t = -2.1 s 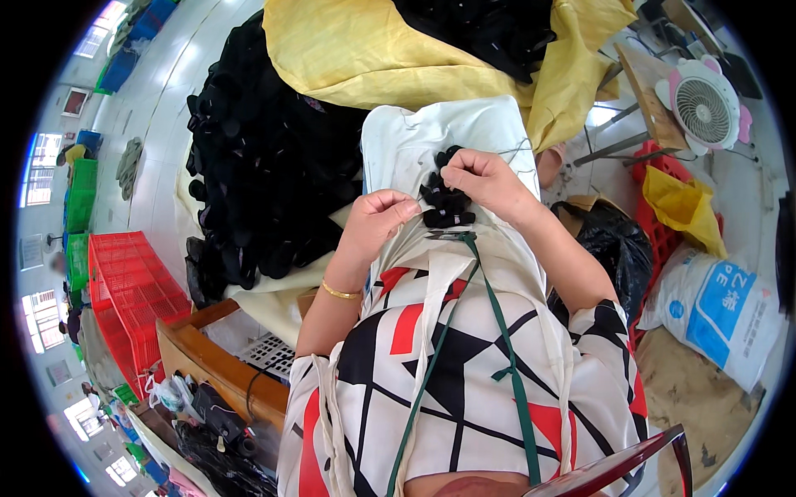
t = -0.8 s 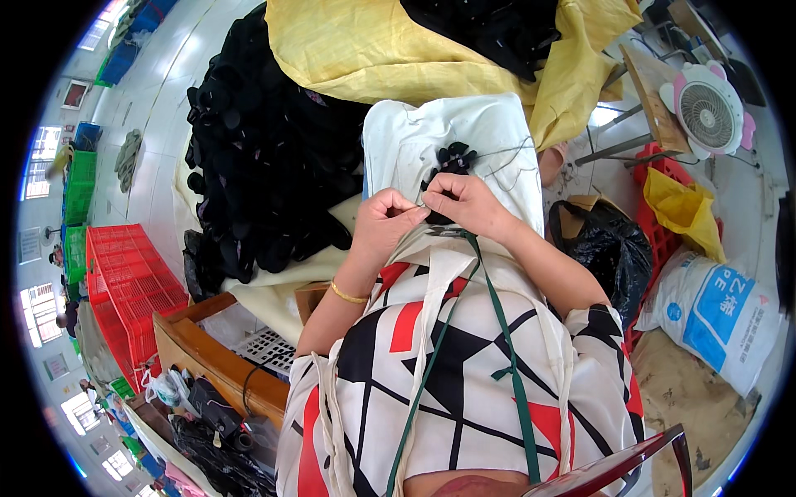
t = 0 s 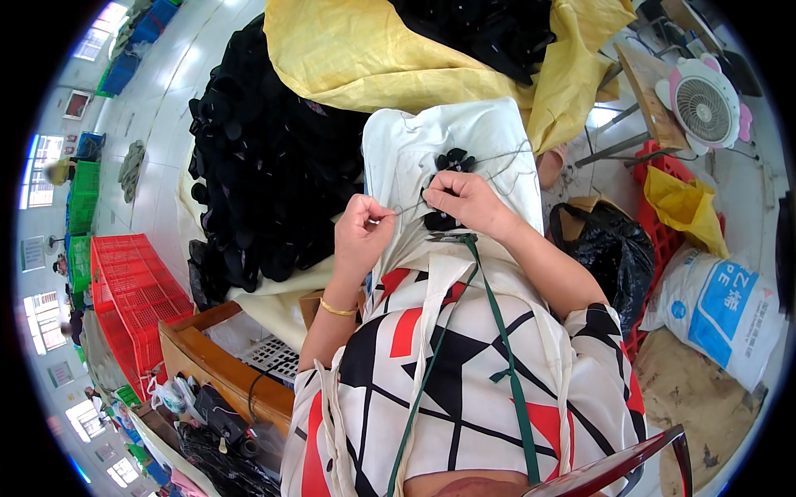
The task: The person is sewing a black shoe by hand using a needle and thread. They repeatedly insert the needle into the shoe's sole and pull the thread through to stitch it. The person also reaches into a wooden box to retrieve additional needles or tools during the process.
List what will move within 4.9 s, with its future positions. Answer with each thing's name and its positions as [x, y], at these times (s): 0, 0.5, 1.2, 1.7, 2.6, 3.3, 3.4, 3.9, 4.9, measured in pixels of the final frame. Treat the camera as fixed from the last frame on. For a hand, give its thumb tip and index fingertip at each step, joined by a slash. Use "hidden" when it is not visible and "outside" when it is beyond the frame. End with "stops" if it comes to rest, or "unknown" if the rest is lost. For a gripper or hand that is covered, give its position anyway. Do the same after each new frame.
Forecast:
needle with black thread: [414, 206] [444, 195] [482, 163] [490, 147] [514, 181] [477, 203] [471, 195] [452, 207] [455, 226]
small black bow with rhinestone center: hidden hidden hidden hidden hidden [442, 209] [452, 204] [440, 223] [438, 241]
left hand: [389, 215]/[378, 207] [284, 181]/[284, 186] [207, 231]/[211, 236] [257, 179]/[259, 189] [352, 171]/[343, 170] [445, 192]/[452, 194] [456, 206]/[458, 206] [442, 227]/[442, 226] [430, 246]/[430, 231]
right hand: [428, 196]/[433, 202] [467, 200]/[467, 205] [599, 157]/[597, 160] [654, 142]/[648, 147] [520, 181]/[517, 175] [481, 209]/[490, 211] [478, 201]/[481, 207] [453, 206]/[455, 217] [469, 225]/[463, 223]

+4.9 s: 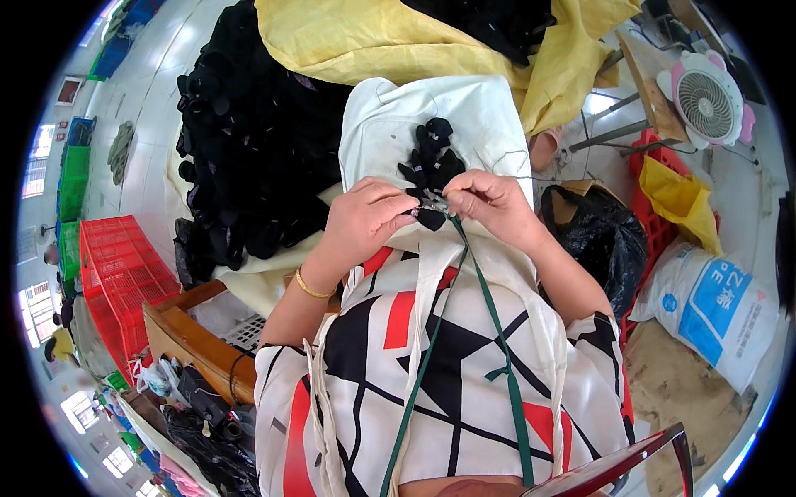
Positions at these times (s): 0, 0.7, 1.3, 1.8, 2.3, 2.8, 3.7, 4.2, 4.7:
needle with black thread: [439, 199] [430, 218] [430, 232] [431, 235] [428, 209] [425, 202] [745, 264] [555, 164] hidden
small black bow with rhinestone center: [420, 215] [425, 226] [429, 241] [434, 244] [422, 220] [419, 215] [368, 170] [399, 176] [390, 178]
left hand: [412, 220]/[412, 203] [413, 227]/[413, 215] [422, 242]/[422, 228] [426, 244]/[427, 231] [425, 227]/[421, 214] [420, 221]/[419, 209] [354, 176]/[356, 167] [388, 181]/[395, 170] [379, 183]/[386, 173]
right hand: [454, 199]/[448, 197] [449, 226]/[438, 218] [444, 232]/[435, 232] [442, 238]/[441, 239] [435, 209]/[431, 193] [431, 208]/[429, 199] [747, 255]/[743, 251] [558, 164]/[555, 162] [457, 213]/[456, 213]

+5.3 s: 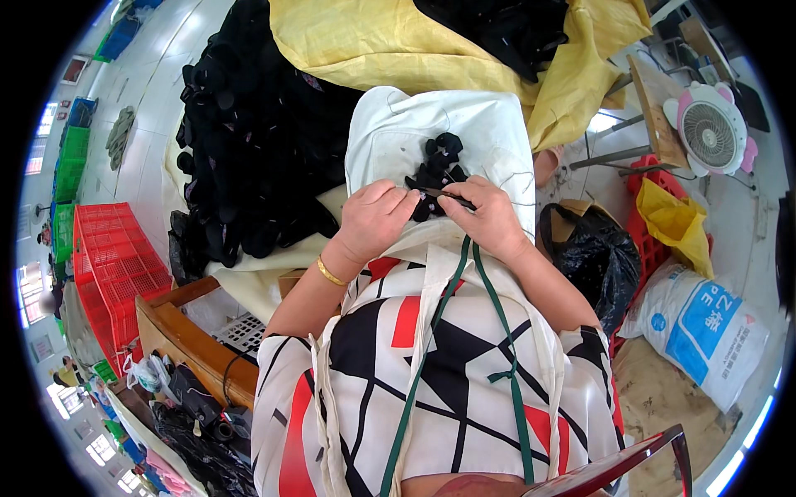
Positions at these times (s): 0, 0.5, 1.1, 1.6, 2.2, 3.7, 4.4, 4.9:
needle with black thread: hidden hidden hidden hidden hidden [443, 163] [427, 171] [409, 168]
small black bow with rhinestone center: [414, 190] [404, 188] [406, 188] [401, 183] [429, 203] [439, 171] [428, 168] hidden
thread snips: [449, 196] [455, 232] [446, 193] [444, 234] hidden [458, 222] stops
black fabric shoe: hidden hidden hidden hidden hidden [329, 183] [381, 170] [382, 171]
left hand: [409, 204]/[416, 195] [390, 197]/[398, 185] [399, 202]/[407, 190] [395, 191]/[397, 180] [427, 211]/[430, 202] [323, 189]/[321, 194] [390, 163]/[394, 158] [393, 162]/[391, 155]
right hand: [448, 203]/[449, 192] [446, 243]/[440, 228] [443, 201]/[445, 190] [439, 242]/[439, 226] [442, 197]/[441, 200] [445, 164]/[437, 166] [430, 177]/[427, 157] [418, 178]/[418, 176]

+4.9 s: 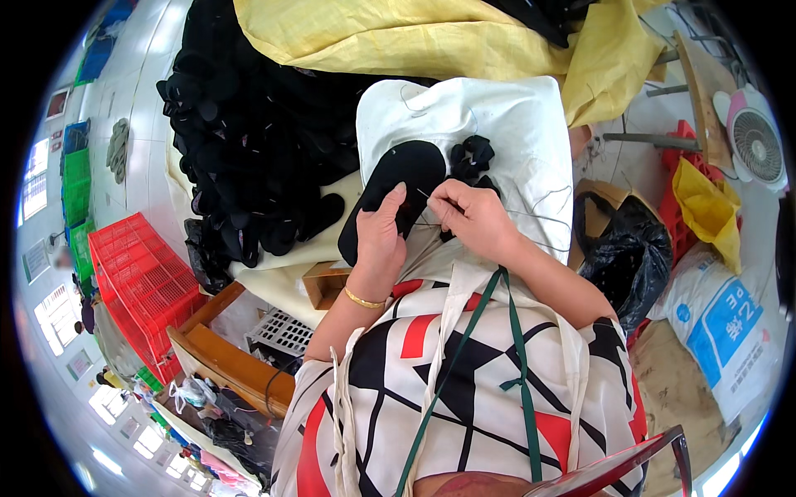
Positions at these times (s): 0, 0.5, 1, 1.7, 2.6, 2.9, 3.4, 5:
needle with black thread: [424, 194] [417, 192] [416, 194] [416, 195] [405, 178] [418, 179] [750, 234] [479, 204]
small black bow with rhinestone center: hidden hidden hidden [410, 204] [409, 205] [403, 208] [422, 162] [453, 205]
black fabric shoe: [393, 199] [394, 199] [394, 200] [394, 200] [384, 204] [386, 199] [411, 141] [459, 185]
left hand: [404, 187]/[402, 175] [402, 191]/[401, 179] [403, 192]/[400, 178] [403, 190]/[403, 182] [408, 205]/[410, 190] [393, 188]/[407, 189] [444, 145]/[431, 161] [446, 198]/[453, 201]
right hand: [436, 207]/[436, 202] [433, 202]/[428, 199] [432, 201]/[428, 201] [426, 201]/[426, 196] [409, 180]/[415, 177] [429, 172]/[431, 180] [750, 255]/[745, 245] [489, 219]/[486, 218]

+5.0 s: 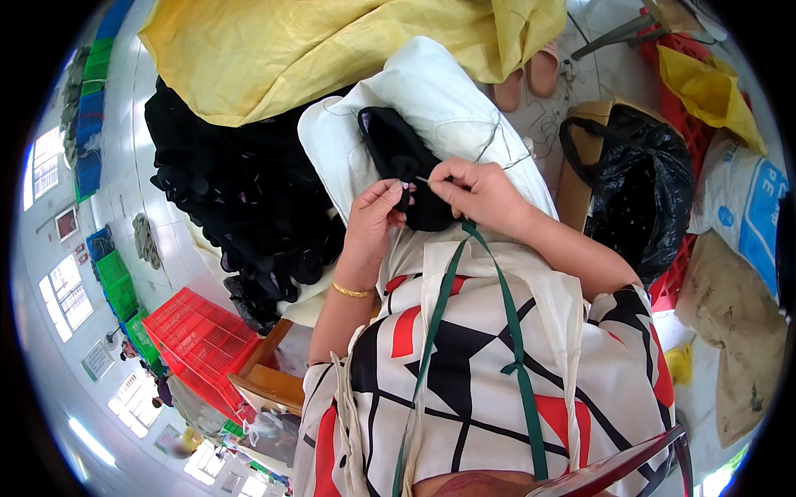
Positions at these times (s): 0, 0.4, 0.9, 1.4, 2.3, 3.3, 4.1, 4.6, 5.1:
needle with black thread: [423, 179] [416, 188] [417, 188] [433, 187] [434, 188] [406, 184] [489, 149] [649, 63] hidden
small black bow with rhinestone center: [407, 189] [406, 191] [410, 191] [423, 188] [425, 189] [399, 199] [409, 219] stops
black fabric shoe: [404, 168] [405, 167] [405, 166] [404, 165] [404, 166] [388, 164] [391, 166] [394, 165] [398, 163]
left hand: [396, 185]/[407, 184] [396, 186]/[407, 186] [404, 189]/[408, 186] [423, 193]/[423, 190] [423, 192]/[423, 192] [401, 202]/[403, 196] [412, 220]/[410, 209] [404, 228]/[408, 217] [404, 224]/[407, 215]
right hand: [438, 189]/[437, 189] [434, 194]/[427, 188] [436, 196]/[430, 193] [438, 191]/[441, 195] [434, 187]/[434, 182] [411, 177]/[411, 179] [494, 118]/[489, 142] unknown

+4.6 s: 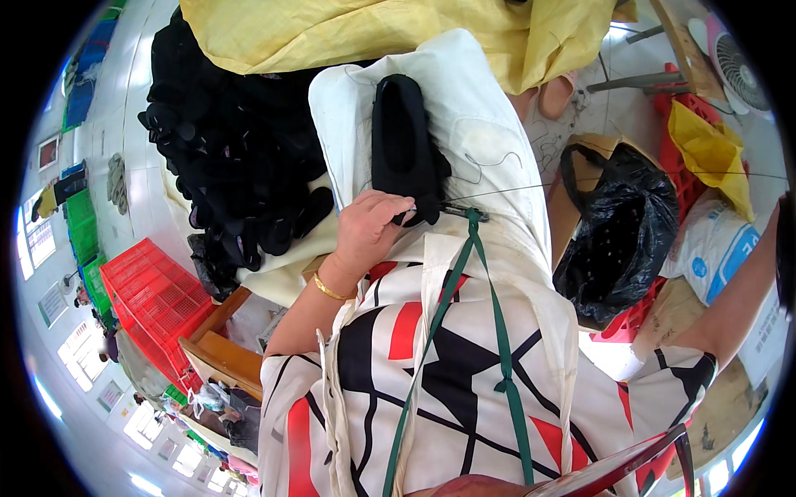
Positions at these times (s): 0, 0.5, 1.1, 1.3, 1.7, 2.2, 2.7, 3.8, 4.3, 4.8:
needle with black thread: [675, 116] [742, 111] [405, 171] [413, 193] [411, 195] [409, 195] [400, 176] [381, 141] [505, 44] outside

